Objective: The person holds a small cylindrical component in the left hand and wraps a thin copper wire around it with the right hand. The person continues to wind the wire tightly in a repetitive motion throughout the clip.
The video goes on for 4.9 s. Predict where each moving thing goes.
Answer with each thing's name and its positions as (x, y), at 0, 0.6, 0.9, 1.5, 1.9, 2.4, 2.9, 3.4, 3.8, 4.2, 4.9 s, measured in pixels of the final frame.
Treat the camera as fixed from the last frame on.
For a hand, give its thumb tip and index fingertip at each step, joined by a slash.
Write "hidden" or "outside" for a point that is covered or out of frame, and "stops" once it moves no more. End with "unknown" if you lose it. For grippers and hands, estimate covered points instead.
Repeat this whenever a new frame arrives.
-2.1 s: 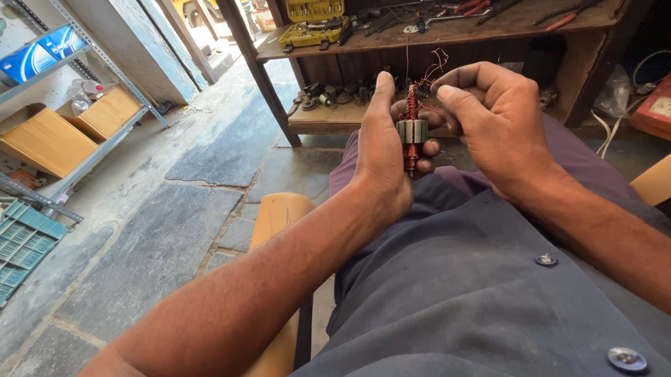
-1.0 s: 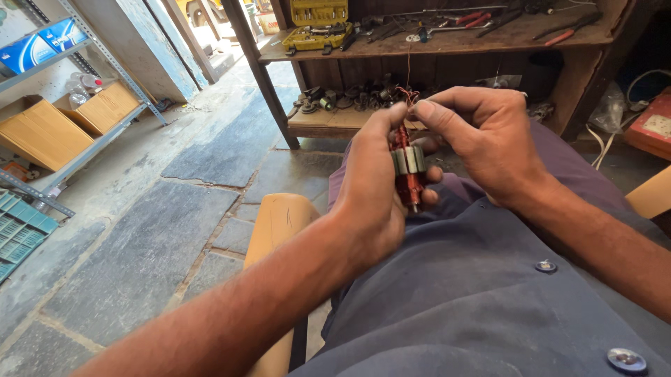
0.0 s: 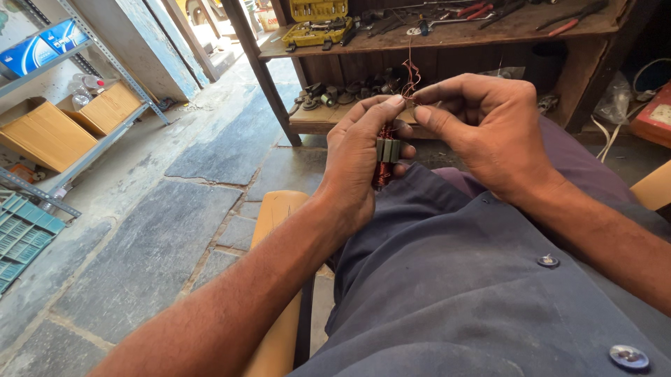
small copper-wound motor armature: (387, 150) (390, 152) (385, 147) (391, 153) (387, 150) (387, 154) (373, 142) (374, 144) (372, 144) (384, 146) (382, 143)
thin copper wire: (410, 82) (421, 86) (415, 86) (424, 87) (416, 84) (414, 84) (401, 80) (405, 76) (406, 79) (413, 78) (412, 78)
left hand: (393, 99)/(400, 102) (399, 101)/(411, 102) (382, 110)/(403, 97) (396, 102)/(409, 100) (382, 97)/(403, 98) (389, 98)/(407, 105) (367, 103)/(386, 97) (367, 107)/(382, 97) (367, 105)/(383, 95) (383, 106)/(393, 95) (386, 102)/(390, 90)
right hand: (421, 111)/(417, 97) (431, 92)/(431, 94) (428, 97)/(432, 92) (438, 86)/(441, 85) (430, 94)/(434, 91) (425, 100)/(429, 95) (432, 92)/(437, 92) (471, 60)/(478, 35) (473, 63)/(468, 61) (451, 81)/(442, 73) (428, 100)/(432, 92)

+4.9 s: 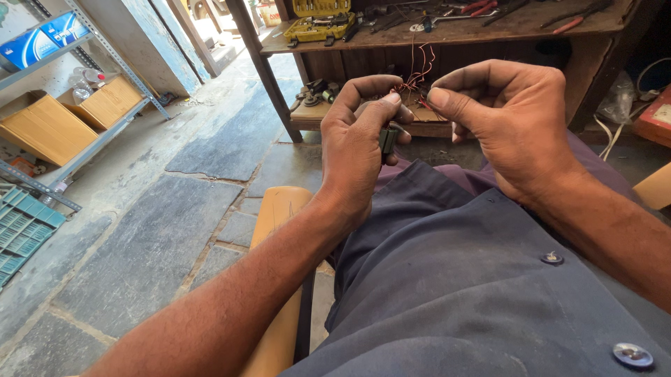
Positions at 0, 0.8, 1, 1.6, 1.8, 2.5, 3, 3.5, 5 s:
thin copper wire: (419, 73) (428, 76) (433, 82) (426, 74) (432, 74) (454, 94) (463, 80) (460, 76) (419, 80)
left hand: (392, 97)/(396, 86) (402, 106)/(409, 97) (408, 111)/(418, 99) (419, 119)/(421, 107) (432, 122)/(431, 110) (420, 121)/(416, 116) (423, 115)/(433, 107) (430, 105)/(430, 109) (387, 79)/(402, 94)
right hand: (435, 96)/(439, 88) (430, 94)/(440, 74) (435, 93)/(446, 53) (433, 95)/(425, 93) (437, 93)/(430, 98) (523, 39)/(505, 50) (538, 36)/(514, 38) (548, 27)/(530, 28) (437, 101)/(415, 90)

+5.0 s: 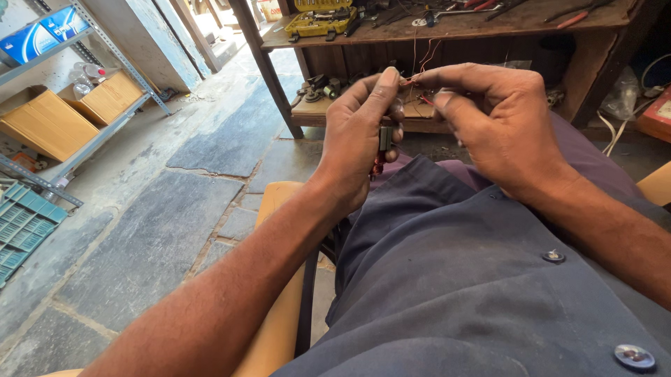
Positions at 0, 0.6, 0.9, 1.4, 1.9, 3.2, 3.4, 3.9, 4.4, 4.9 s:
small copper-wound motor armature: (385, 138) (381, 140) (385, 143) (395, 148) (405, 156) (388, 140) stops
thin copper wire: (421, 73) (410, 85) (415, 73) (427, 76) (433, 87) (420, 75) (423, 74) (427, 71) (412, 75) (414, 78)
left hand: (390, 73)/(405, 88) (384, 79)/(394, 90) (388, 75)/(403, 99) (408, 90)/(420, 98) (414, 91)/(424, 103) (398, 86)/(408, 91) (405, 87)/(412, 93) (397, 83)/(403, 85) (391, 79)/(397, 90) (399, 78)/(401, 91)
right hand: (440, 95)/(418, 83) (458, 96)/(429, 92) (432, 82)/(428, 78) (436, 87)/(437, 86) (440, 100)/(440, 105) (460, 59)/(460, 51) (457, 64)/(452, 56) (495, 36)/(496, 25) (477, 48)/(459, 52) (430, 94)/(426, 85)

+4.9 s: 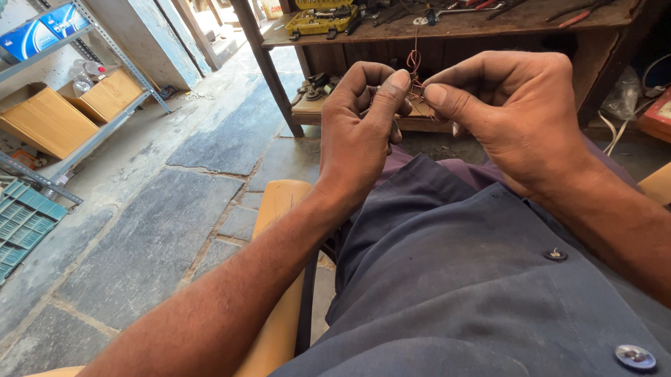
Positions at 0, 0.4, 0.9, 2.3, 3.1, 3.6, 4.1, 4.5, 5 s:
small copper-wound motor armature: (390, 136) (381, 110) (399, 145) (384, 137) (387, 129) (375, 140) (393, 124) (394, 151) (381, 142)
thin copper wire: (415, 75) (428, 82) (448, 103) (441, 61) (448, 81) (428, 71) (448, 76) (447, 73) (429, 73)
left hand: (401, 76)/(403, 88) (412, 83)/(412, 88) (418, 91)/(437, 86) (391, 67)/(415, 85) (423, 96)/(426, 95) (401, 84)/(403, 91) (432, 116)/(429, 108) (400, 95)/(412, 104) (381, 77)/(399, 85)
right hand: (432, 91)/(428, 83) (434, 90)/(443, 65) (450, 65)/(432, 59) (477, 47)/(470, 64) (475, 49)/(479, 40) (450, 73)/(446, 61) (492, 38)/(495, 28) (486, 33)/(495, 16) (469, 59)/(453, 57)

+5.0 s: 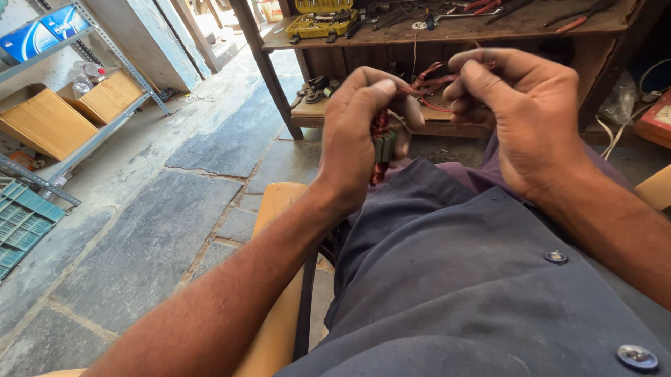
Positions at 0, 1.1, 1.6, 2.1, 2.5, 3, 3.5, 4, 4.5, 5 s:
small copper-wound motor armature: (383, 146) (374, 133) (389, 126) (386, 112) (386, 114) (379, 116) (386, 129) (404, 122) (393, 117) (398, 122)
thin copper wire: (430, 79) (418, 73) (424, 68) (429, 91) (434, 93) (426, 78) (429, 80) (450, 94) (441, 83) (444, 95)
left hand: (382, 82)/(400, 90) (358, 76)/(396, 76) (393, 86)/(393, 75) (412, 89)/(411, 81) (414, 92)/(417, 83) (390, 85)/(393, 85) (397, 86)/(402, 86) (427, 103)/(428, 101) (414, 95)/(416, 97) (421, 109)/(420, 108)
right hand: (469, 65)/(454, 63) (480, 89)/(454, 90) (487, 70)/(464, 70) (453, 81)/(438, 79) (459, 74)/(444, 77) (458, 75)/(449, 72) (481, 59)/(452, 63) (476, 52)/(465, 62) (508, 19)/(482, 39) (474, 53)/(462, 71)

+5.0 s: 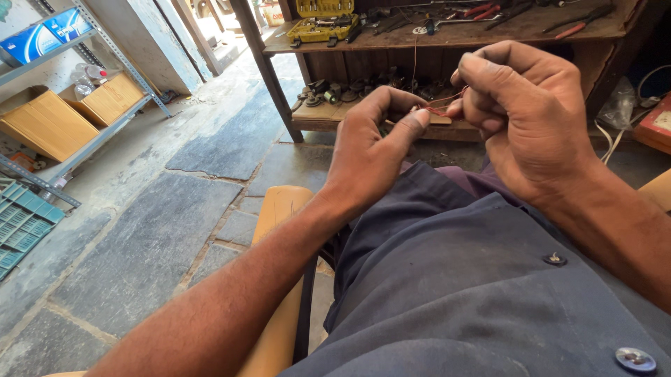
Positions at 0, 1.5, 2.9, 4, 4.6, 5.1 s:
small copper-wound motor armature: (398, 126) (392, 117) (387, 137) (387, 130) (402, 140) (410, 141)
thin copper wire: (443, 99) (431, 105) (448, 87) (438, 91) (480, 73) (458, 73)
left hand: (421, 113)/(420, 113) (417, 99)/(414, 93) (414, 91)/(413, 88) (392, 78)/(418, 72) (418, 89)/(434, 84) (430, 106)/(436, 104)
right hand: (474, 59)/(462, 76) (457, 94)/(450, 93) (440, 97)/(440, 76) (432, 104)/(441, 65) (447, 90)/(449, 87) (451, 87)/(449, 81)

